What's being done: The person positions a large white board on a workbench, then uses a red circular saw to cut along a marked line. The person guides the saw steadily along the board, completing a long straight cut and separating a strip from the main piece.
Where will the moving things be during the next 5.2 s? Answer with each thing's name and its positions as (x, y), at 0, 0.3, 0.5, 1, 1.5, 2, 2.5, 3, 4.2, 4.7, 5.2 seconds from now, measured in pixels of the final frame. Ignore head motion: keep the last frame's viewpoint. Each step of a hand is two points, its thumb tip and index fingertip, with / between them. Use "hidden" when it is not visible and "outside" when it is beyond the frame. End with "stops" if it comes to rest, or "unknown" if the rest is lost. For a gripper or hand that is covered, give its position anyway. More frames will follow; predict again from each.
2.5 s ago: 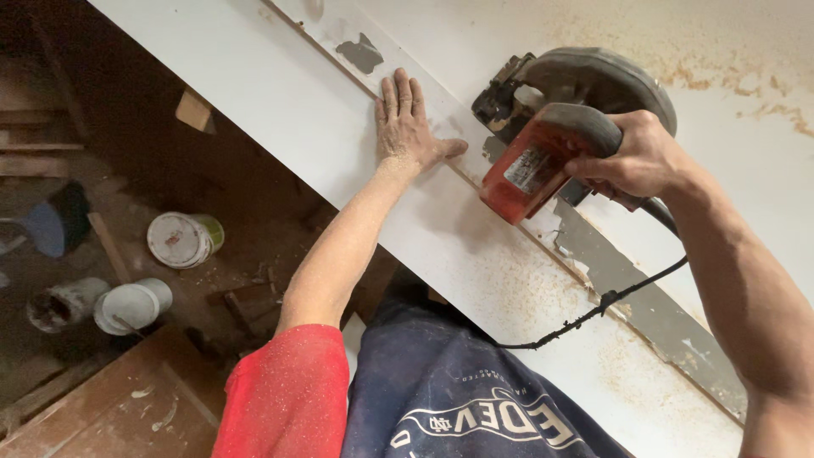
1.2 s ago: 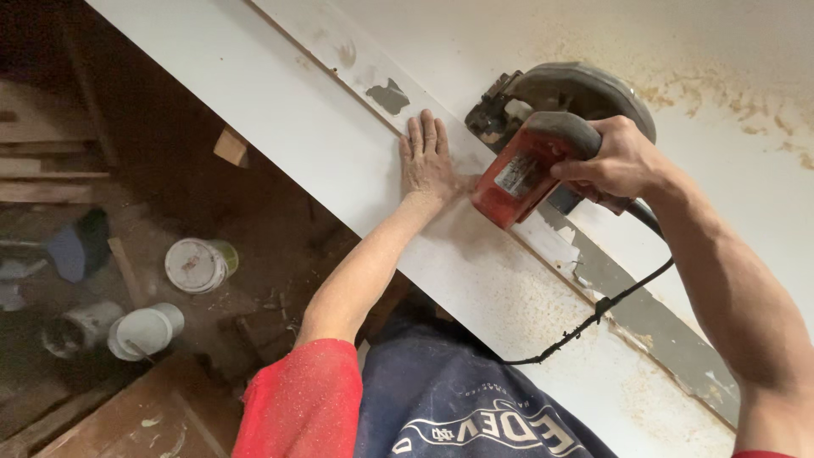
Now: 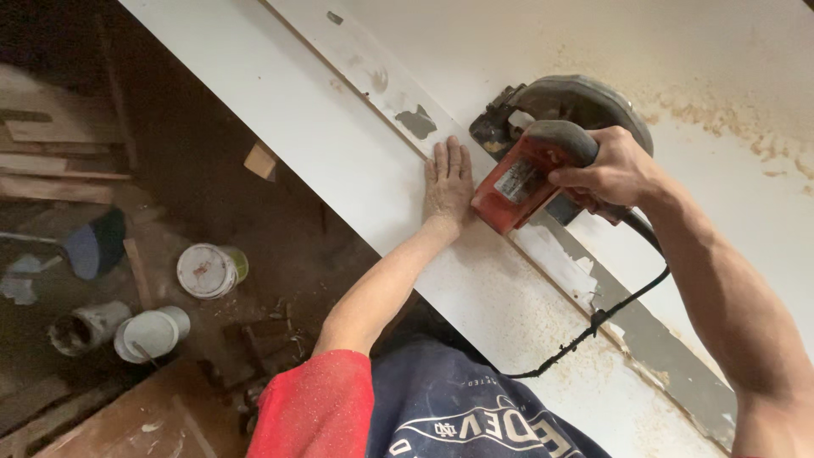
red circular saw: (553, 150) (547, 143) (546, 141) (545, 143) (544, 137) (543, 129) (529, 121) (518, 103) (483, 78) (471, 65) (463, 57)
black power cord: (599, 318) (592, 309) (588, 305) (583, 304) (581, 292) (573, 278) (572, 275) (561, 264) (530, 249) (520, 235) (513, 225)
left hand: (471, 192)/(460, 143) (478, 205)/(460, 145) (479, 208)/(460, 147) (483, 168)/(445, 118) (438, 144)/(396, 79) (443, 142)/(399, 79) (443, 140)/(399, 77) (442, 140)/(399, 78) (425, 135)/(398, 81) (416, 138)/(399, 83) (414, 132)/(399, 82)
right hand: (556, 179)/(561, 175) (552, 171)/(555, 166) (548, 169)/(553, 163) (546, 170)/(553, 167) (545, 169)/(550, 160) (544, 161)/(542, 148) (530, 153)/(528, 133) (509, 134)/(499, 101) (481, 103)/(491, 101) (464, 89)/(460, 64) (454, 79)/(457, 61)

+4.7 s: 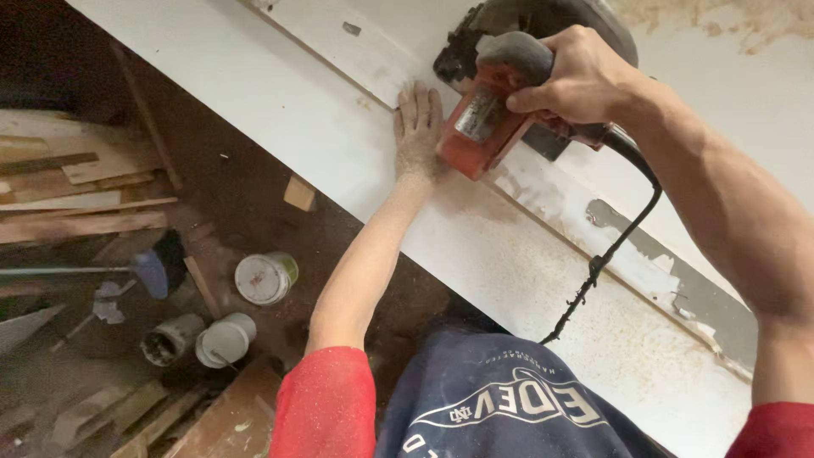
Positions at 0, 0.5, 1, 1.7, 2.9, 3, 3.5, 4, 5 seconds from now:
red circular saw: (519, 74) (509, 65) (492, 51) (471, 37) (447, 27) (447, 27) (485, 34) (501, 35) (455, 24)
black power cord: (596, 265) (586, 253) (573, 245) (553, 231) (541, 223) (539, 221) (514, 272) (562, 139) (512, 210)
left hand: (454, 143)/(429, 88) (451, 137)/(430, 87) (487, 149)/(445, 82) (491, 150)/(440, 78) (488, 152)/(438, 100) (480, 149)/(440, 90) (383, 131)/(371, 83) (365, 91)/(310, 12) (371, 77)/outside
right hand: (514, 105)/(505, 73) (501, 94)/(500, 69) (484, 82)/(486, 59) (463, 68)/(467, 44) (446, 57)/(443, 46) (444, 55)/(438, 40) (456, 61)/(458, 53) (464, 53)/(456, 52) (464, 71)/(472, 57)

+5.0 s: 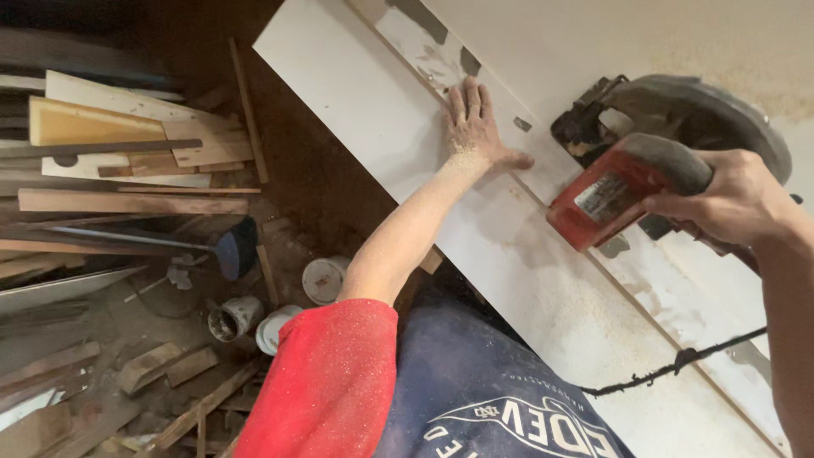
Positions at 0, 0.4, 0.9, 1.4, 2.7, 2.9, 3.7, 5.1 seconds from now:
red circular saw: (655, 159) (653, 161) (642, 144) (628, 128) (592, 87) (584, 81) (547, 52) (554, 39)
black power cord: (686, 358) (686, 348) (674, 335) (661, 323) (635, 283) (630, 275) (581, 253) (574, 263)
left hand: (528, 165)/(477, 82) (531, 167)/(481, 84) (531, 165)/(479, 81) (533, 163)/(479, 83) (498, 155)/(479, 87) (501, 153)/(479, 89) (529, 165)/(508, 91) (440, 77)/(393, 10)
right hand: (657, 208)/(663, 191) (647, 204)/(645, 171) (633, 188)/(632, 158) (614, 172)/(612, 139) (576, 130)/(575, 96) (566, 123)/(563, 87) (539, 88)/(540, 64) (525, 73)/(522, 61)

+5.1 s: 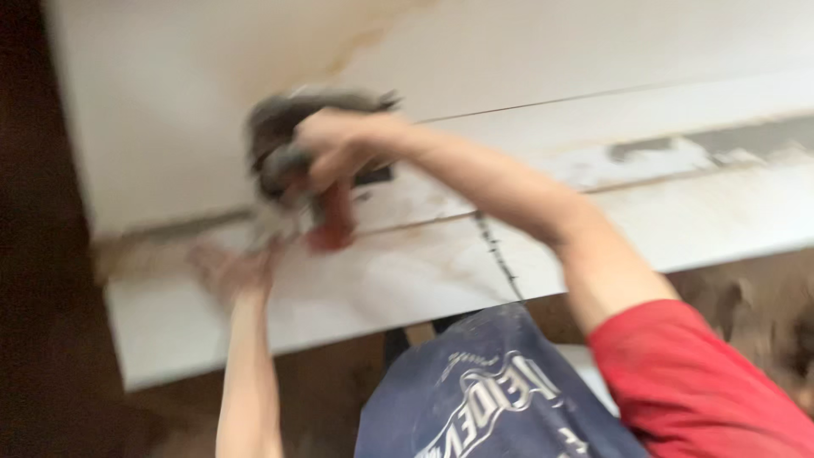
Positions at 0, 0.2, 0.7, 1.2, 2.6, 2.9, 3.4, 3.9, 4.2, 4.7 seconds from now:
red circular saw: (312, 155) (304, 162) (303, 162) (300, 157) (244, 171) (232, 170) (214, 172) (204, 174) (195, 175) (189, 179)
black power cord: (488, 237) (493, 248) (474, 215) (474, 214) (430, 220) (422, 220) (406, 223) (397, 222) (390, 223) (383, 224)
left hand: (277, 236)/(196, 240) (272, 243)/(190, 249) (275, 236)/(191, 245) (282, 231)/(200, 239) (266, 230)/(206, 237) (269, 234)/(209, 233) (276, 232)/(212, 233) (285, 233)/(212, 230) (280, 235)/(206, 232) (282, 233)/(223, 222)
right hand: (322, 189)/(311, 183) (320, 183)/(321, 176) (314, 189)/(304, 175) (311, 186)/(303, 172) (244, 200)/(239, 185) (234, 202)/(229, 187) (214, 207)/(203, 191) (204, 205)/(193, 191) (194, 206)/(185, 191) (181, 212)/(169, 193)

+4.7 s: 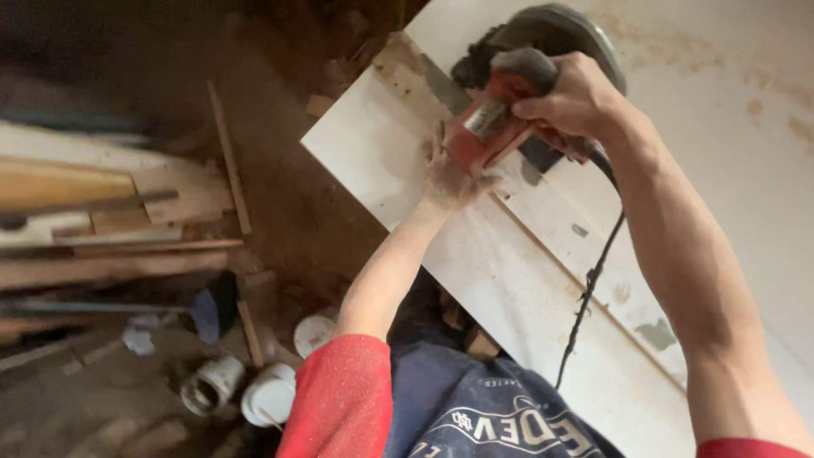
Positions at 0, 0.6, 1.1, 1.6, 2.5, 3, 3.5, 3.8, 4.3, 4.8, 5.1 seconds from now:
black power cord: (593, 276) (602, 233) (603, 302) (577, 284) (605, 354) (505, 288) (558, 268) (539, 263) (541, 242) (551, 238) (544, 233)
left hand: (499, 182)/(478, 127) (496, 172)/(484, 119) (452, 137)/(495, 129) (484, 214)/(469, 177) (529, 383)/(527, 378) (420, 329)/(426, 337) (412, 269)/(406, 261) (431, 151)/(415, 129) (447, 110)/(394, 46) stops
right hand: (520, 110)/(523, 87) (509, 103)/(544, 73) (515, 130)/(593, 110) (564, 383)/(580, 390) (512, 422)/(515, 424) (427, 383)/(432, 377) (451, 322)/(463, 302) (530, 127)/(553, 105) (507, 84)/(527, 50) (505, 87)/(520, 49) (500, 82)/(516, 45)

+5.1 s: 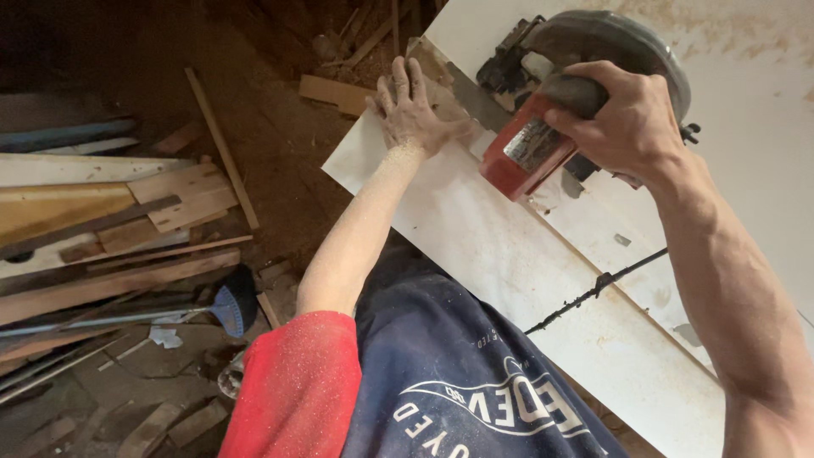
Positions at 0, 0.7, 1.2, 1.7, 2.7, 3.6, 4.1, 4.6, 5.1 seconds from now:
red circular saw: (575, 99) (558, 82) (542, 66) (530, 54) (508, 31) (488, 26) (487, 22) (481, 11) (502, 12)
black power cord: (604, 280) (585, 273) (577, 261) (570, 253) (551, 237) (538, 217) (537, 215) (516, 216) (505, 202)
left hand: (473, 126)/(411, 56) (472, 126)/(412, 58) (474, 119)/(411, 58) (464, 116)/(412, 58) (458, 123)/(413, 61) (474, 123)/(416, 62) (470, 121)/(421, 62) (465, 124)/(407, 60) (461, 112)/(420, 64)
right hand: (554, 118)/(571, 71) (537, 97)/(553, 53) (521, 77)/(535, 33) (509, 65)/(524, 24) (480, 36)/outside (458, 15)/outside (455, 10)/outside (452, 9)/outside (467, 9)/outside

